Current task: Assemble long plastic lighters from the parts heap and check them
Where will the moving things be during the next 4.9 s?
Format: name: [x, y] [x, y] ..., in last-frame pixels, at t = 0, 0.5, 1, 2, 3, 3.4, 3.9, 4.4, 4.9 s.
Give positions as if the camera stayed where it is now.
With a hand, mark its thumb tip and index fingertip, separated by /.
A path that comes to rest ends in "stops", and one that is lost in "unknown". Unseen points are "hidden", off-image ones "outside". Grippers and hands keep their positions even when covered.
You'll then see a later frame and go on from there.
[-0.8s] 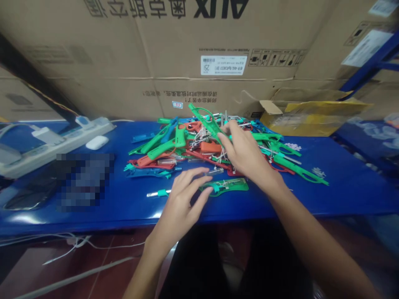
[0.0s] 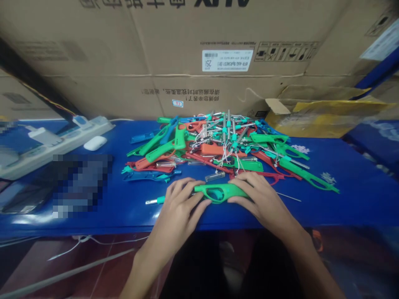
green lighter body with metal tube: [212, 197] [211, 197] [209, 198] [209, 197] [210, 199] [207, 197] [207, 194] [224, 206] [232, 198]
green lighter shell half: [227, 191] [228, 188] [227, 193] [225, 193] [226, 195] [224, 194] [224, 195] [236, 239] [238, 229]
left hand: [207, 202]/[212, 197] [199, 195]/[200, 179] [199, 194]/[203, 188] [198, 195]/[201, 189] [199, 194]/[201, 192] [196, 194]/[200, 191] [169, 231]/[152, 230] [232, 205]/[248, 194] [248, 207]/[254, 201]
right hand: [228, 198]/[227, 187] [234, 194]/[230, 180] [230, 199]/[227, 186] [228, 201]/[224, 187] [229, 201]/[225, 194] [229, 202]/[222, 188] [237, 209]/[230, 195] [233, 243]/[219, 248] [242, 233]/[231, 261]

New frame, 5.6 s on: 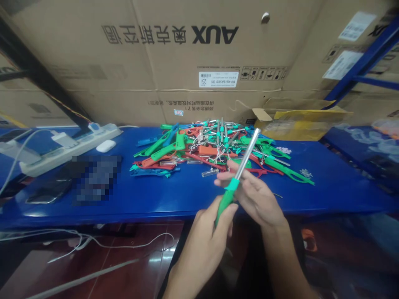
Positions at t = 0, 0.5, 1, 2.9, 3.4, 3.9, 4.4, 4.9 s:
green lighter body with metal tube: [229, 195] [228, 198] [223, 203] [191, 165] [182, 162] [182, 162] [184, 161] [175, 159]
green lighter shell half: [224, 206] [222, 207] [219, 212] [195, 182] [187, 180] [188, 179] [187, 177] [181, 175]
left hand: [233, 205]/[237, 222] [232, 207]/[237, 203] [232, 208]/[236, 209] [196, 166]/[202, 167] [187, 163]/[191, 169] [184, 164]/[193, 166] [168, 165]/[195, 170] [173, 166]/[183, 174]
right hand: [243, 179]/[226, 163] [238, 184]/[228, 186] [225, 190]/[213, 191] [301, 181]/[300, 180] [197, 197]/[196, 202] [201, 196]/[200, 201] [195, 200]/[193, 204] [195, 195]/[190, 195]

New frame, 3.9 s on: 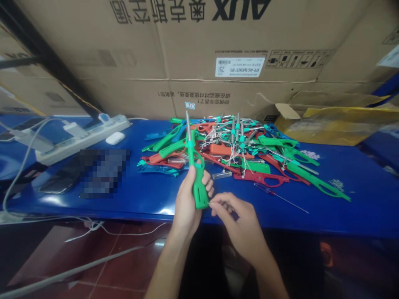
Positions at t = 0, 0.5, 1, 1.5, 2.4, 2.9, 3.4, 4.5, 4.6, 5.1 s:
green lighter shell half: [199, 183] [199, 181] [191, 177] [192, 177] [198, 177] [201, 175] [202, 175] [200, 174] [200, 173] [202, 172]
screwdriver with clear purple handle: [276, 194] [276, 194] [276, 194] [276, 194] [276, 194] [276, 194] [276, 194] [276, 194] [276, 194] [286, 189]
left hand: [196, 165]/[205, 168] [177, 165]/[208, 173] [183, 167]/[193, 177] [182, 166]/[200, 180] [190, 168]/[215, 173] [195, 167]/[214, 171] [196, 166]/[220, 175] [208, 174]/[208, 185] stops
right hand: [213, 203]/[211, 208] [206, 206]/[203, 210] [205, 201]/[200, 199] [202, 205]/[200, 194] [201, 206]/[204, 187] [208, 204]/[204, 186] [211, 203]/[206, 186] [296, 210]/[293, 198] [285, 206]/[280, 197] [287, 183]/[288, 179]

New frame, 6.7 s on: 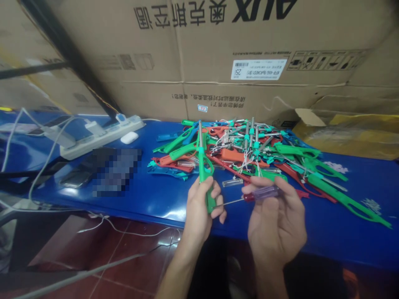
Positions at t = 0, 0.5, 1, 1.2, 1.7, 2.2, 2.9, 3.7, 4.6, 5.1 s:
screwdriver with clear purple handle: [248, 198] [259, 210] [254, 208] [255, 207] [256, 205] [258, 208] [258, 205] [249, 206] hidden hidden
left hand: [217, 175]/[211, 188] [223, 177]/[218, 190] [222, 178]/[217, 189] [221, 178]/[216, 189] [222, 179]/[215, 190] [223, 180]/[217, 191] [223, 180]/[216, 190] [226, 180]/[219, 188] [220, 178]/[215, 187] [222, 179]/[217, 188]
right hand: [266, 197]/[276, 179] [275, 201]/[292, 195] [285, 207]/[283, 187] [268, 197]/[283, 190] [276, 202]/[285, 185] [271, 202]/[281, 188] [269, 202]/[282, 181] [255, 203]/[258, 183] [220, 273]/[221, 254] [220, 273]/[225, 252]

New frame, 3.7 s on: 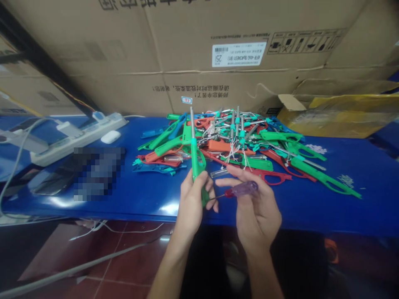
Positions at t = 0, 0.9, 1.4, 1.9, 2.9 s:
green lighter body with metal tube: [196, 158] [190, 162] [193, 158] [197, 160] [209, 163]
green lighter shell half: [199, 169] [195, 172] [198, 170] [200, 172] [211, 175]
left hand: [212, 171]/[206, 180] [205, 170]/[201, 180] [208, 170]/[203, 180] [212, 172]/[206, 180] [224, 179]/[215, 186]
right hand: [238, 190]/[239, 171] [215, 260]/[215, 242] [216, 259]/[220, 239] [215, 254]/[219, 234] outside

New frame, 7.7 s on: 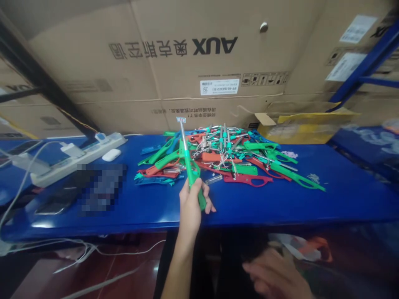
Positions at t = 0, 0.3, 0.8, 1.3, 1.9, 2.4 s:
left hand: [203, 177]/[202, 187] [201, 177]/[201, 187] [202, 177]/[202, 188] [204, 177]/[203, 186] [202, 173]/[202, 172] [202, 172]/[202, 172]
right hand: [252, 274]/[239, 257] [224, 187]/[215, 199] [214, 196]/[213, 210] [210, 197]/[248, 167] [234, 194]/[239, 185] [241, 192]/[240, 181]

